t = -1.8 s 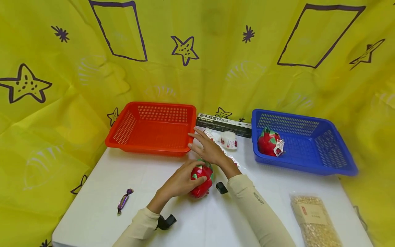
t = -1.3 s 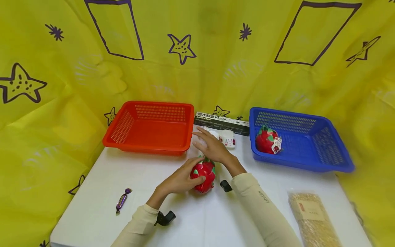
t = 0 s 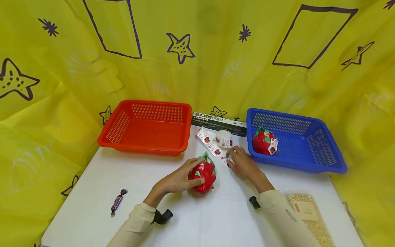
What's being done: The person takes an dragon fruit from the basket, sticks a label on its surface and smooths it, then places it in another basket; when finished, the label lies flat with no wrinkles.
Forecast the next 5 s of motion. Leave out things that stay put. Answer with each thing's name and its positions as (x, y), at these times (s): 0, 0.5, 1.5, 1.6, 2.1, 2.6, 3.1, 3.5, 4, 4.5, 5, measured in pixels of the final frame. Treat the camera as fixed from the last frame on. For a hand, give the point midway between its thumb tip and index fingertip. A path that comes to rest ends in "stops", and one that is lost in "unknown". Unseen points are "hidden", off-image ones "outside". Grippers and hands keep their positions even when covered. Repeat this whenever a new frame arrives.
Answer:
white sticker label with red fruit print: (227, 161) (225, 162) (221, 165) (217, 169) (207, 179) stops
right hand: (229, 160) (231, 160) (230, 158) (226, 161) (216, 171) (214, 172) (214, 172) (214, 175) (213, 176) (214, 184) (211, 185)

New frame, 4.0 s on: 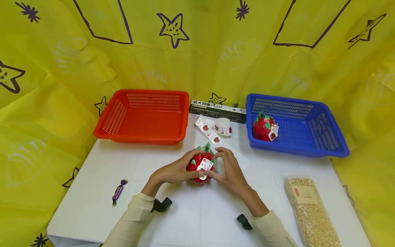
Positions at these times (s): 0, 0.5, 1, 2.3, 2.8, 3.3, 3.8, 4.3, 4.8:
red dragon fruit with green tips: (200, 166) (201, 166) (201, 166) (198, 167) (200, 168) (221, 151) (257, 128) (288, 121) (294, 128)
white sticker label with red fruit print: (204, 168) (205, 168) (204, 170) (203, 167) (204, 170) (225, 155) (262, 131) (291, 124) (296, 130)
left hand: (208, 163) (208, 163) (207, 158) (203, 159) (204, 160) (200, 161) (190, 171) stops
right hand: (212, 166) (213, 174) (210, 174) (201, 162) (199, 163) (219, 148) (256, 124) (287, 118) (295, 127)

